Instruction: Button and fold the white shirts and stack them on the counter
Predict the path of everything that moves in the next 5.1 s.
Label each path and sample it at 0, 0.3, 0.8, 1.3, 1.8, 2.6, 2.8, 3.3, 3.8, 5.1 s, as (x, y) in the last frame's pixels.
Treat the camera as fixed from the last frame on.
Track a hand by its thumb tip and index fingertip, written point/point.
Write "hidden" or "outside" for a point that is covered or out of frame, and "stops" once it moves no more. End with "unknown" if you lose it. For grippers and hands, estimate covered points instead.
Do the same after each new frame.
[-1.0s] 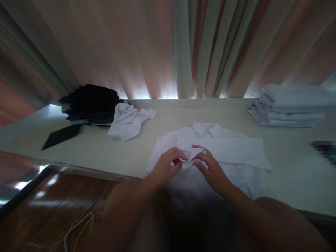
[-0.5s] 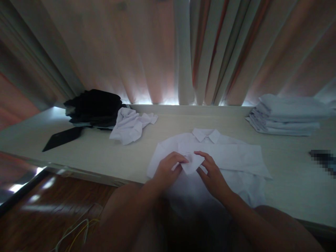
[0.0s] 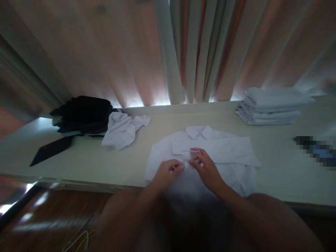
right hand: (189, 161)/(192, 165) (185, 166)/(187, 166) (186, 168)/(187, 169) (186, 169)/(187, 170) (188, 167)/(191, 169) (187, 170)/(187, 172) (186, 171)/(187, 173) (191, 164)/(191, 165) (189, 167)/(186, 168) (188, 164)/(189, 170)

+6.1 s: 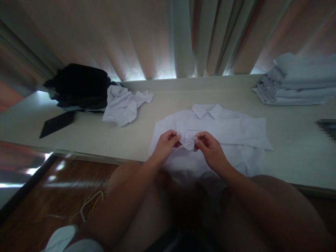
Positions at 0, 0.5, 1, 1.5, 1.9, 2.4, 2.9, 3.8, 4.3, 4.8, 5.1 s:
left hand: (183, 137)/(179, 139) (180, 133)/(180, 133) (183, 135)/(184, 133) (189, 141)/(191, 143) (192, 143)/(189, 149) (190, 139)/(189, 143) (190, 141)/(193, 142) (195, 143)/(197, 142) (193, 142)/(193, 141) (195, 142)/(195, 142) (196, 143)/(193, 141)
right hand: (195, 140)/(196, 140) (193, 146)/(188, 137) (192, 145)/(192, 141) (191, 146)/(194, 142) (193, 144)/(197, 143) (196, 144)/(196, 143) (196, 142)/(197, 144) (199, 143)/(198, 133) (198, 143)/(199, 140) stops

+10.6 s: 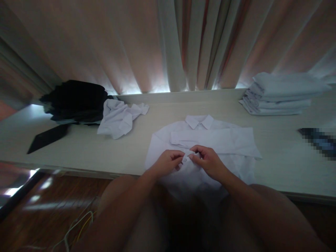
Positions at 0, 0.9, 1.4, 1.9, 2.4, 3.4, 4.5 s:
white long-sleeved collared shirt: (201, 153) (200, 154) (203, 153) (203, 154) (204, 154) (207, 158) (206, 158)
left hand: (184, 160)/(187, 164) (187, 156)/(186, 160) (177, 154)/(176, 149) (174, 150)/(174, 156) (171, 164)/(169, 167) (124, 105)/(124, 105) (170, 148)/(162, 140)
right hand: (190, 156)/(189, 156) (189, 156)/(189, 156) (186, 157)/(187, 146) (188, 153)/(186, 150) (182, 163)/(186, 173) (224, 132)/(213, 135) (237, 131)/(240, 127)

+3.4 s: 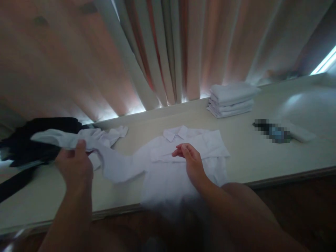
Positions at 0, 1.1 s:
left hand: (87, 141)/(89, 139) (151, 166)/(142, 160)
right hand: (183, 144)/(178, 148) (205, 136)/(208, 132)

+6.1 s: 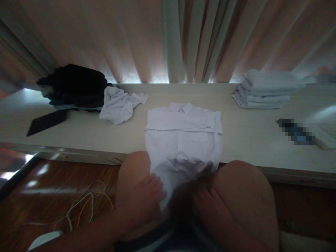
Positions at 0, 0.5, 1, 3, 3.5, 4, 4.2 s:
white long-sleeved collared shirt: (183, 146) (183, 150) (182, 154) (188, 158) (185, 157) (186, 141) (189, 131)
left hand: (161, 206)/(160, 200) (150, 205)/(153, 206) (136, 213)/(143, 208) unknown
right hand: (207, 203)/(201, 197) (199, 194)/(195, 194) (206, 209)/(196, 201) (287, 213)/(267, 207) unknown

